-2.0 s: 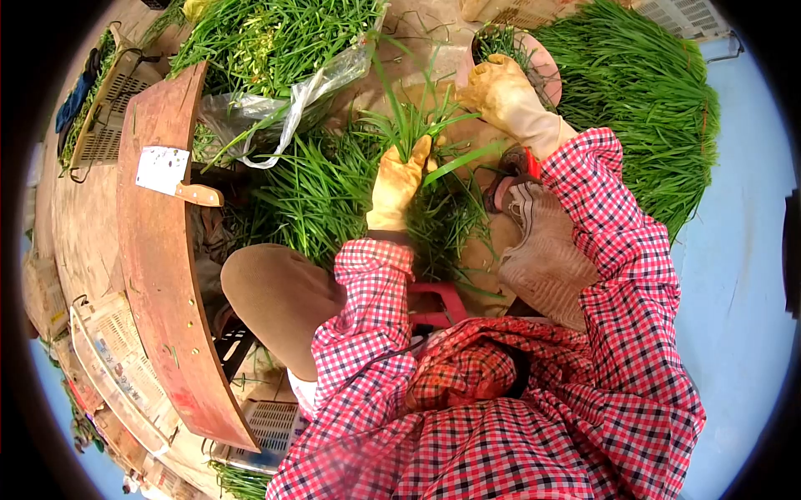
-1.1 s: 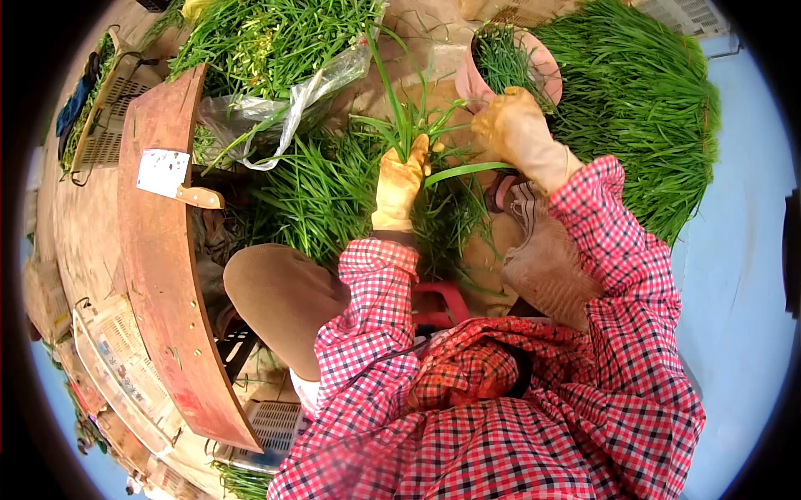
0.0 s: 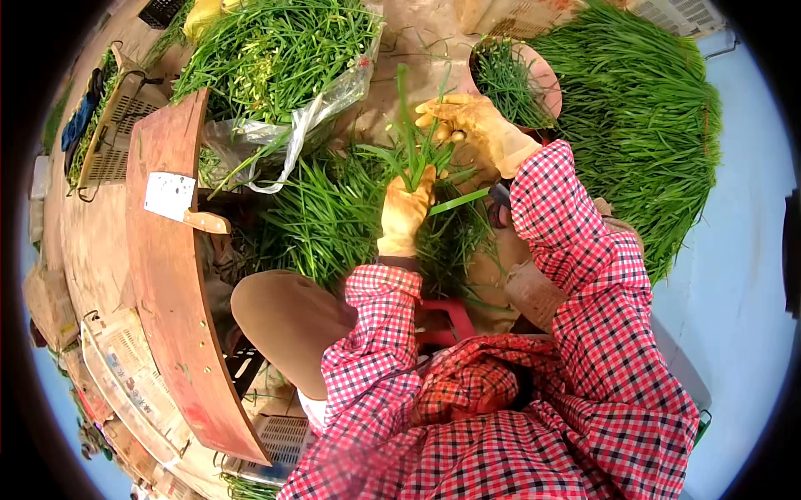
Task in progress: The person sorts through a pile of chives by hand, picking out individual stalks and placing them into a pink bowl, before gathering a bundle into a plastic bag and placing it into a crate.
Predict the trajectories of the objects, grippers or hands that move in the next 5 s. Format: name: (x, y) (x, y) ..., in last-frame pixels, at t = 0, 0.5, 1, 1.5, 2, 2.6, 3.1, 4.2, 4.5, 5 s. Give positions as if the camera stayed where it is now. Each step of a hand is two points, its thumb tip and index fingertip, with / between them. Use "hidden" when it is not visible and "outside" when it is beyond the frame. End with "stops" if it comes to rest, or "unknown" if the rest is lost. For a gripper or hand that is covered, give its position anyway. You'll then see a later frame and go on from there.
handful of chive leaves: (414, 160) (419, 163) (426, 168) (426, 166) (423, 167) (429, 168) (392, 176) (382, 159) (383, 158) (392, 167)
single chive stalk: hidden hidden hidden hidden (449, 125) (489, 101) hidden hidden hidden hidden
left hand: (425, 185)/(432, 175) (434, 176)/(440, 179) (430, 185)/(439, 174) (419, 183)/(433, 174) (415, 176)/(441, 179) (412, 175)/(442, 178) (381, 173)/(389, 171) (346, 185)/(401, 180) (361, 180)/(405, 171) (366, 178)/(402, 169)
right hand: (432, 108)/(422, 111) (441, 120)/(434, 127) (468, 120)/(468, 125) (488, 119)/(478, 118) (451, 126)/(426, 116) (502, 70)/(482, 70) (490, 111)/(483, 104) (389, 253)/(391, 226) (384, 251)/(381, 227) (429, 225)/(413, 197)

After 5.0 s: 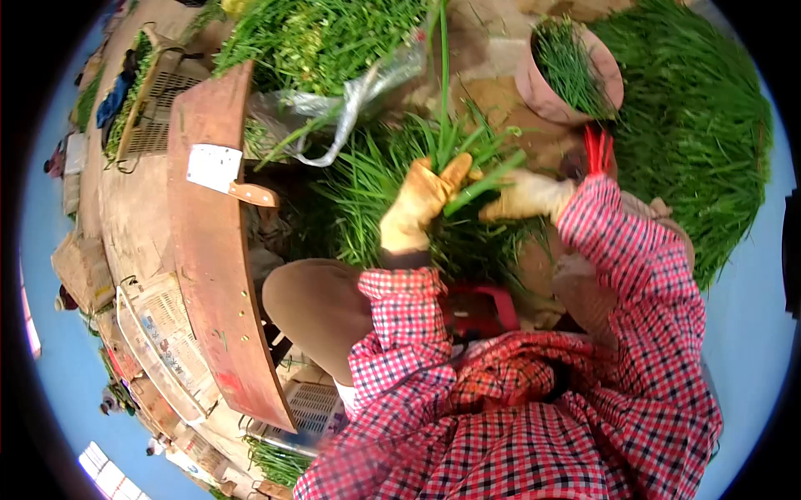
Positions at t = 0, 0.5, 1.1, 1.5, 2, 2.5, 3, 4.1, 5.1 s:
handful of chive leaves: (451, 147) (403, 166) (435, 197) (435, 197) hidden hidden hidden hidden hidden
single chive stalk: hidden hidden hidden (484, 136) (425, 136) (396, 139) (402, 133) hidden hidden
left hand: (421, 157)/(460, 149) (398, 172)/(383, 182) (387, 180)/(367, 193) (378, 151)/(350, 148) (437, 138)/(438, 141) (413, 137)/(423, 138) (422, 137)/(429, 135) (595, 270)/(585, 269) (350, 249)/(338, 231)
right hand: (486, 210)/(470, 179) (512, 143)/(516, 136) (505, 175)/(507, 169) (492, 159)/(490, 158) (473, 172)/(473, 167) (459, 173)/(455, 155) (467, 190)/(462, 188) (656, 102)/(654, 97) (476, 124)/(467, 112)

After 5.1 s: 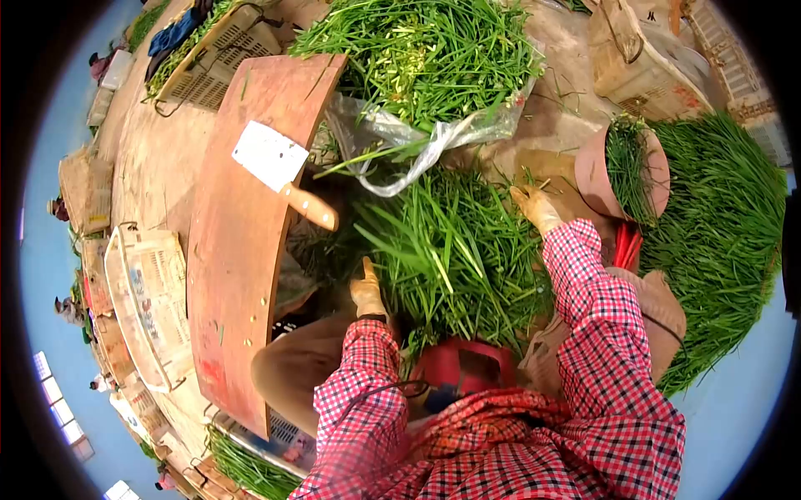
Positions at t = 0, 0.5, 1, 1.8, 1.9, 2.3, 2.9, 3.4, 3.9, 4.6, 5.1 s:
loose pile of chives: (451, 256) (440, 288) (448, 312) (558, 274) (568, 271) (580, 255) (589, 215) (614, 184) (578, 199) (600, 201) (608, 210)
budded chive stalks: hidden hidden hidden hidden hidden hidden hidden hidden hidden (646, 142) (686, 173)
left hand: (365, 284)/(359, 262) (371, 304)/(376, 282) (396, 321)/(404, 324) (527, 278)/(528, 281) (539, 279)/(533, 274) (552, 257)/(537, 245) (561, 202)/(553, 191) (619, 224)/(633, 208) (603, 222)/(611, 213) (602, 216)/(608, 206) (603, 221)/(607, 213)
right hand: (518, 203)/(513, 190) (492, 247)/(489, 226) (490, 266)/(493, 263) (592, 295)/(572, 285) (596, 292)/(577, 282) (602, 263)/(586, 256) (606, 196)/(607, 200) (643, 154)/(643, 144) (591, 134)/(597, 122) (651, 129)/(640, 118) (698, 144)/(680, 128)

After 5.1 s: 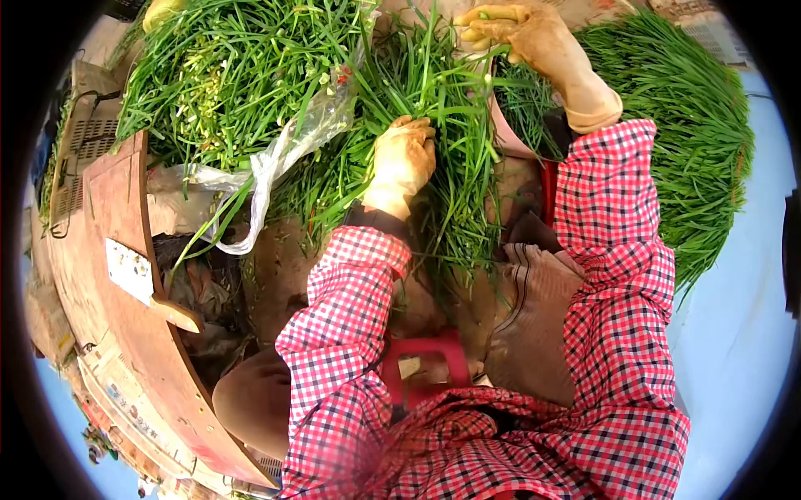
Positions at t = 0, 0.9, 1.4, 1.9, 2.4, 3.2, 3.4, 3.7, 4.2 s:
loose pile of chives: (425, 131) (387, 164) stops
budded chive stalks: (491, 65) (499, 96) (503, 134) (491, 133) (435, 149) (455, 139) (468, 138) (482, 135) (504, 122)
left hand: (430, 141)/(433, 131) (502, 144)/(501, 135) (483, 140)/(491, 145) (468, 159)/(475, 163) (475, 171)/(474, 173) (488, 214)/(492, 189) (454, 188)/(446, 169) (479, 157)/(482, 150) (436, 168)/(446, 168)
right hand: (497, 26)/(468, 17) (504, 30)/(483, 27) (531, 84)/(512, 66) (492, 89)/(484, 88) (414, 153)/(416, 145) (434, 134)/(433, 133) (450, 127)/(447, 127) (462, 123)/(453, 120) (514, 95)/(505, 91)

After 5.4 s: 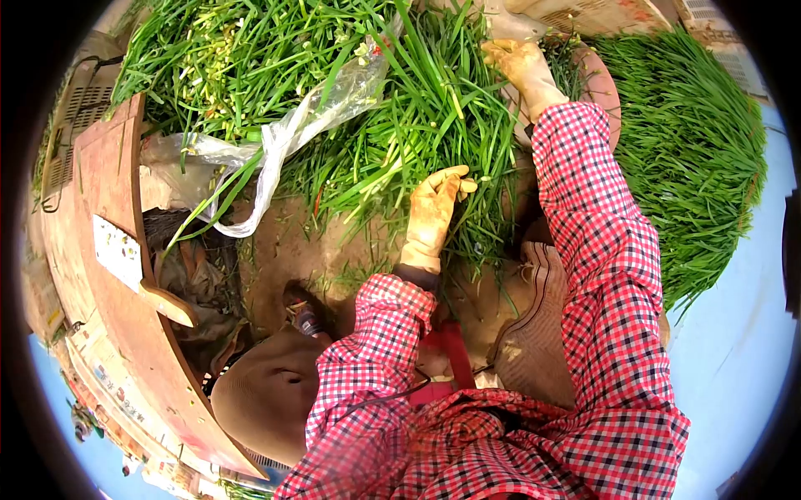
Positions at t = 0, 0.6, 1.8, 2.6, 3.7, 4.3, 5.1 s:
budded chive stalks: (501, 69) (507, 89) (580, 116) (565, 88) hidden hidden hidden
left hand: (457, 176)/(466, 171) (450, 170)/(449, 159) (548, 130)/(523, 82) (411, 114)/(421, 113) (533, 143)/(530, 123) (469, 118)/(480, 118) (459, 252)/(459, 236)
right hand: (485, 49)/(483, 45) (487, 62)/(479, 64) (602, 87)/(553, 78) (570, 68)/(571, 69) (551, 100)/(524, 86) (632, 92)/(604, 76) (668, 291)/(666, 272)

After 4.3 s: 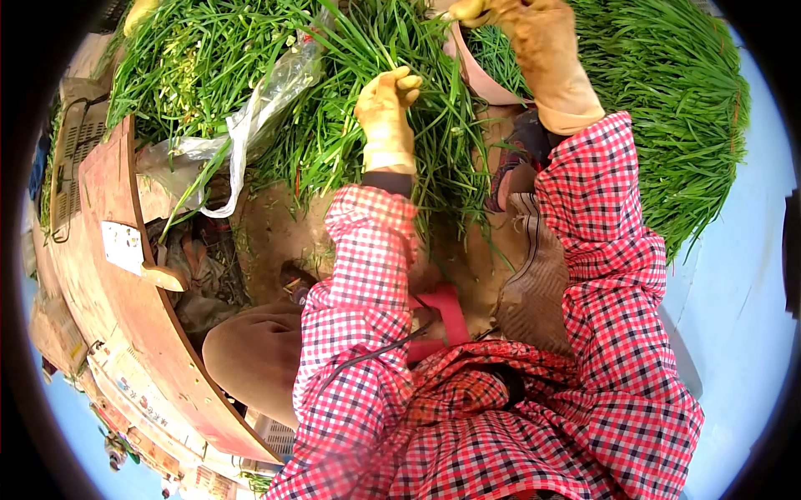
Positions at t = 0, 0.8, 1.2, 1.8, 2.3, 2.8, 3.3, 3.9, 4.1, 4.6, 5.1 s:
left hand: (391, 71)/(405, 70) (403, 188)/(406, 177) (473, 230)/(470, 207) (412, 282)/(416, 230) (315, 302)/(330, 229) (280, 151)/(294, 134) (334, 111)/(350, 114) unknown
right hand: outside (650, 201)/(645, 183) (652, 253)/(649, 247) (645, 382)/(649, 364) (509, 336)/(520, 313) (429, 146)/(443, 140) (436, 105)/(455, 116) (654, 15)/(643, 25) (679, 44)/(673, 47) unknown

